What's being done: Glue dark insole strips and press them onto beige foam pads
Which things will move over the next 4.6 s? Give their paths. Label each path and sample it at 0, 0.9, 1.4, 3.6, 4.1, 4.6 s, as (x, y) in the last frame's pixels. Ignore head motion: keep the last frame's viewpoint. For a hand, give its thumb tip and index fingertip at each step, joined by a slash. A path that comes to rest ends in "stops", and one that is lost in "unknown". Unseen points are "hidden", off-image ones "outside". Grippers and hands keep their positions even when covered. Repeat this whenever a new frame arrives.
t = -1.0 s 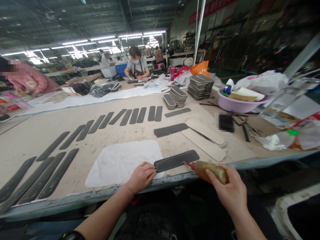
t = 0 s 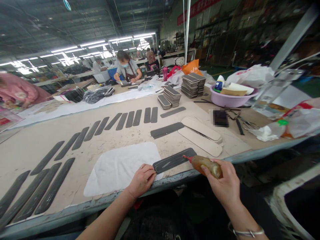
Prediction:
glue bottle with red nozzle: (205, 166) (216, 161) (219, 164) hidden hidden (224, 161)
dark insole strip: (174, 161) (175, 160) (174, 160) (88, 159) (86, 156) hidden
left hand: (155, 174)/(157, 174) (155, 173)/(158, 174) (155, 173)/(157, 173) (77, 177)/(78, 177) (75, 174)/(78, 173) unknown
right hand: (204, 167)/(210, 162) (216, 160)/(224, 157) (220, 163)/(228, 160) unknown

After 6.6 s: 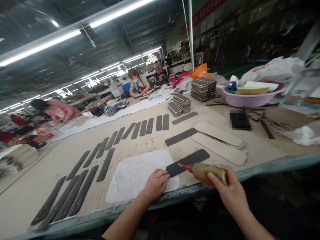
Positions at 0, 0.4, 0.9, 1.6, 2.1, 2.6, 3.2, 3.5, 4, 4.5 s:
glue bottle with red nozzle: (208, 174) (188, 176) (202, 170) (221, 163) (191, 176) (199, 180) (230, 168) (198, 177) (232, 166) (225, 160)
right hand: (211, 174)/(217, 168) (190, 178)/(193, 171) (203, 171)/(208, 166) (222, 164)/(230, 160) (192, 177)/(196, 170) (201, 181)/(205, 174) (229, 169)/(237, 165) (200, 179)/(204, 172) (231, 165)/(241, 161) (225, 160)/(233, 156)

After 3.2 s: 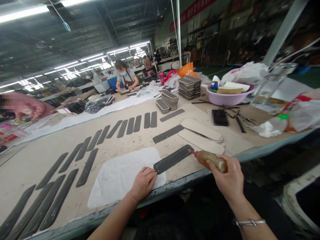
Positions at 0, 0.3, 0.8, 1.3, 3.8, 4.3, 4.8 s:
glue bottle with red nozzle: (210, 161) (183, 172) (213, 158) (206, 154) hidden (210, 161) (213, 161)
dark insole strip: (173, 159) (174, 158) (174, 158) (173, 157) (97, 160) stops
left hand: (155, 176)/(159, 174) (155, 176)/(159, 174) (155, 175)/(158, 174) (157, 173)/(159, 175) (94, 177)/(95, 176) (92, 175)/(94, 176) (139, 148)/(138, 146)
right hand: (210, 162)/(217, 158) (185, 173)/(189, 166) (212, 158)/(220, 154) (207, 153)/(214, 150) unknown

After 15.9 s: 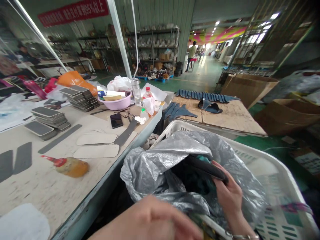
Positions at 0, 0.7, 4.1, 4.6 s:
bundle of dark insole strips: (204, 167) (163, 192) hidden (85, 146)
left hand: (171, 193)/(183, 199) (163, 175)/(174, 187) unknown
right hand: (214, 176)/(214, 167) (173, 212)/(175, 185) unknown

